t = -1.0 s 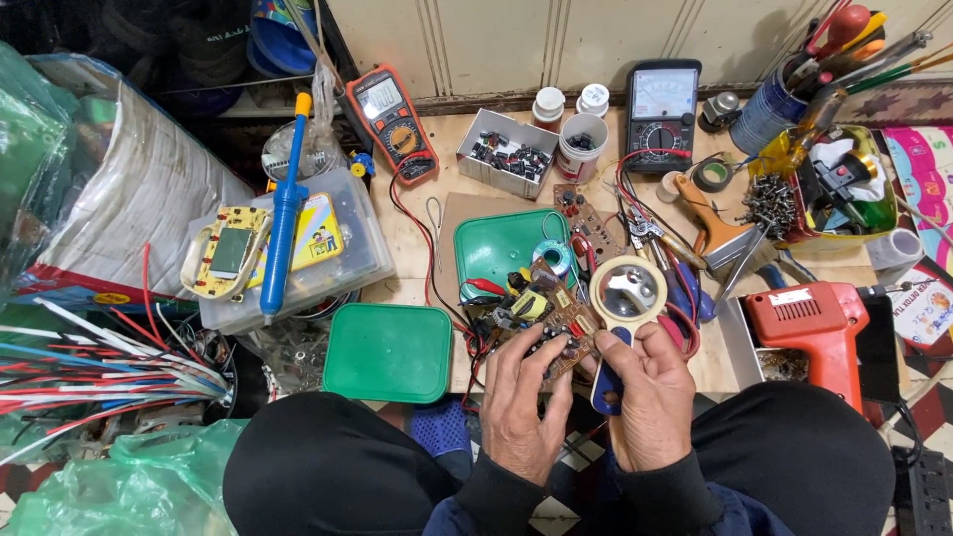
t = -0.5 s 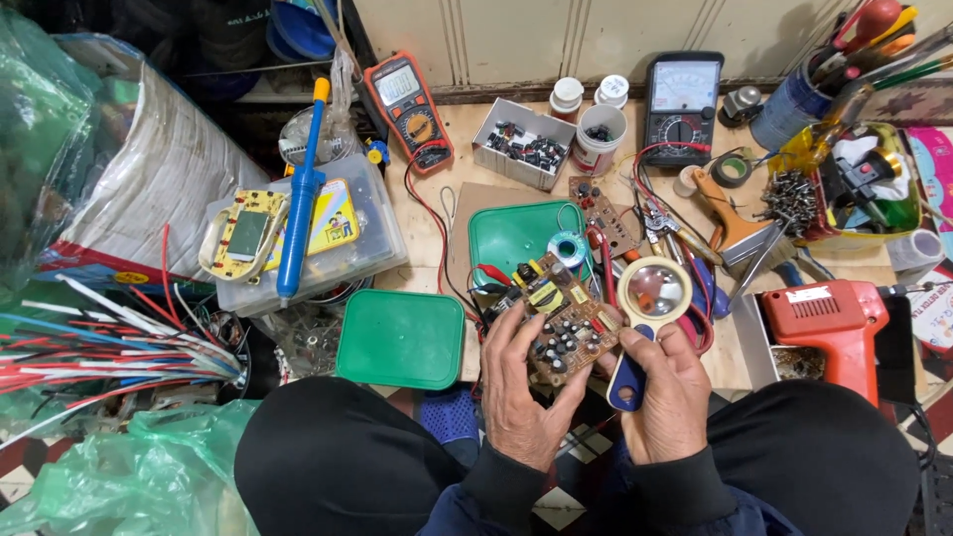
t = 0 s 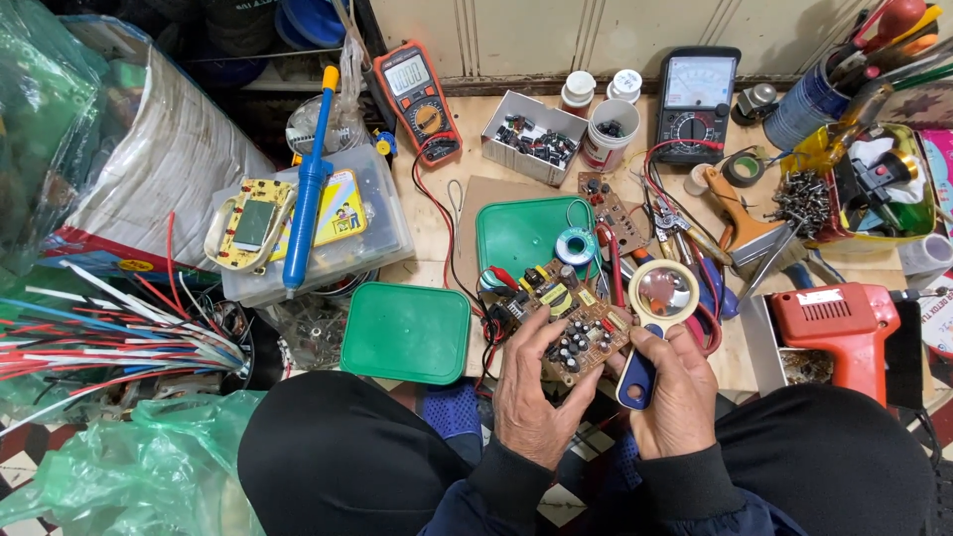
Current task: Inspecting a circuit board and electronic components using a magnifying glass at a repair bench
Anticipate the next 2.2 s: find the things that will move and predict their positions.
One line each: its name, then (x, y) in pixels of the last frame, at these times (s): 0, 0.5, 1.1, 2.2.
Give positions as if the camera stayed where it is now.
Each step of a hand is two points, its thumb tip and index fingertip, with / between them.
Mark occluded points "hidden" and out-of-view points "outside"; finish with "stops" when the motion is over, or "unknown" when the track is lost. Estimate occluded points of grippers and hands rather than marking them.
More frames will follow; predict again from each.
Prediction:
brown circuit board with components: (566, 328) (570, 329) (552, 332) (542, 321)
magnifying glass with cream rim and blue handle: (658, 311) (656, 309) (626, 290) (581, 362)
left hand: (594, 366)/(560, 323) (585, 362)/(577, 328) (556, 359)/(558, 323) (574, 359)/(556, 327)
right hand: (636, 332)/(639, 310) (632, 329)/(634, 306) (605, 321)/(607, 300) (584, 380)/(593, 396)

